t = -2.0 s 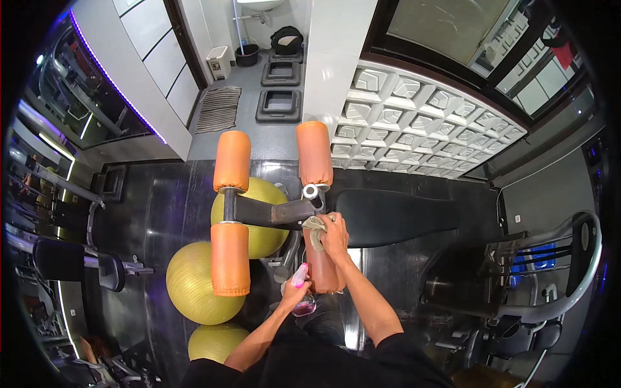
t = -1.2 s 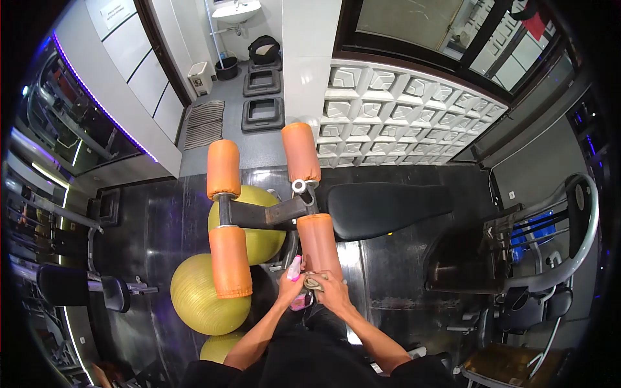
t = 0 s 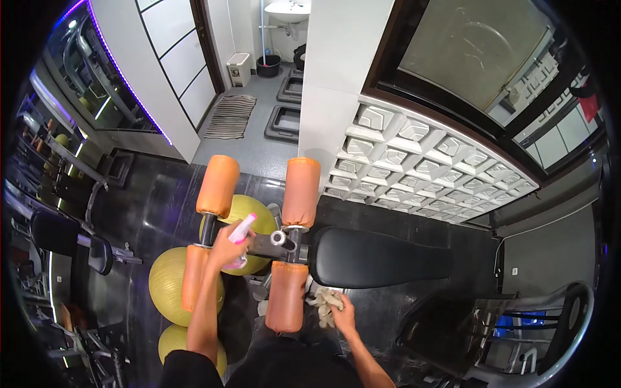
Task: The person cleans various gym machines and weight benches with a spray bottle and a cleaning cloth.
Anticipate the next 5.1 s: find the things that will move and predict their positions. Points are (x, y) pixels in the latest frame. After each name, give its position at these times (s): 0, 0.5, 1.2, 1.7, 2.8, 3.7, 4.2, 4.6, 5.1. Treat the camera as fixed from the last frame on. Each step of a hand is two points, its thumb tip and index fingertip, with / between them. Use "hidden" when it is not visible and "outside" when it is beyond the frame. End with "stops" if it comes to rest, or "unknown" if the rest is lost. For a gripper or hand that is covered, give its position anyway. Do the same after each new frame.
pink and white spray bottle: (238, 244) (268, 219) (271, 223) (272, 223) (274, 218) (272, 218) (270, 218) (269, 220) (275, 212)
beige cleaning cloth: (326, 305) (349, 221) (300, 169) (303, 184) (308, 202) (302, 219) (298, 173) (299, 184) (309, 169)
left hand: (250, 238)/(251, 232) (287, 211)/(283, 206) (282, 207)/(283, 199) (284, 209)/(285, 202) (286, 211)/(288, 208) (281, 210)/(285, 204) (280, 208)/(285, 201) (280, 212)/(286, 204) (284, 206)/(288, 200)
right hand: (331, 305)/(333, 293) (365, 213)/(355, 205) (304, 175)/(301, 165) (307, 184)/(301, 175) (313, 212)/(310, 203) (305, 221)/(303, 213) (301, 167)/(303, 163) (304, 187)/(306, 181) (313, 161)/(316, 158)

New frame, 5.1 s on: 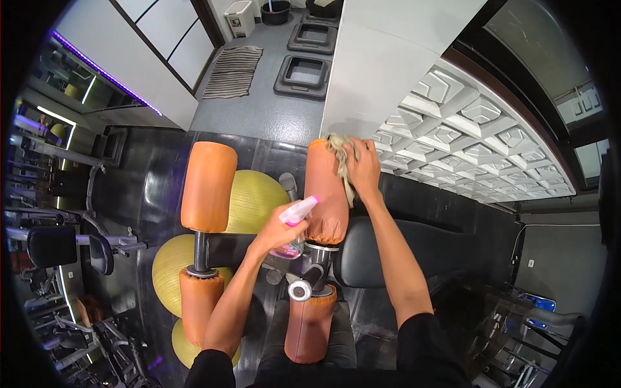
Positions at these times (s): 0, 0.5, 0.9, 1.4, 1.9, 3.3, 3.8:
pink and white spray bottle: (291, 231) (282, 229) (289, 228) (293, 220) (288, 219) (288, 216) (299, 229)
beige cleaning cloth: (341, 157) (333, 214) (341, 178) (339, 154) (337, 214) (351, 200) (341, 181)
right hand: (348, 145)/(351, 139) (340, 213)/(343, 203) (348, 174)/(352, 166) (345, 147)/(350, 137) (337, 231)/(345, 208) (347, 212)/(362, 194) (343, 189)/(347, 166)

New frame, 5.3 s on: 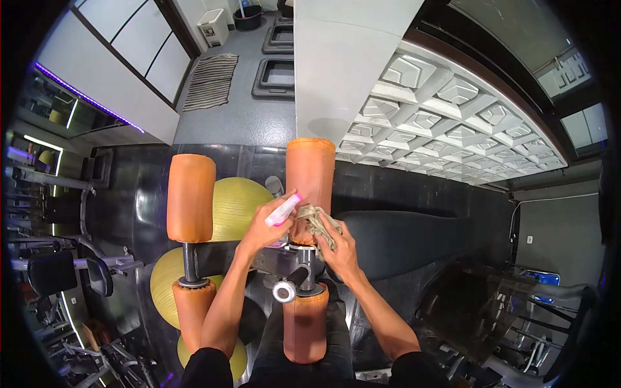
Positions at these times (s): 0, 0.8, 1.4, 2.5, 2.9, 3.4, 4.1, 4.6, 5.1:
pink and white spray bottle: (279, 220) (270, 222) (270, 217) (267, 219) (265, 215) (267, 221) stops
beige cleaning cloth: (318, 223) (314, 147) (309, 219) (311, 147) (317, 225) (306, 197) (306, 221) (312, 180) (313, 151)
left hand: (289, 219)/(295, 199) (282, 217)/(284, 214) (281, 212)/(285, 207) (281, 207)/(285, 193) (276, 210)/(281, 194) (279, 211)/(284, 191) (280, 210)/(283, 183) (282, 214)/(287, 193) (283, 215)/(288, 192)
right hand: (319, 236)/(321, 213) (319, 155)/(317, 133) (324, 228)/(308, 211) (318, 152)/(315, 130) (324, 236)/(320, 213) (307, 197)/(298, 174) (317, 233)/(302, 214) (320, 193)/(313, 175) (322, 159)/(317, 140)

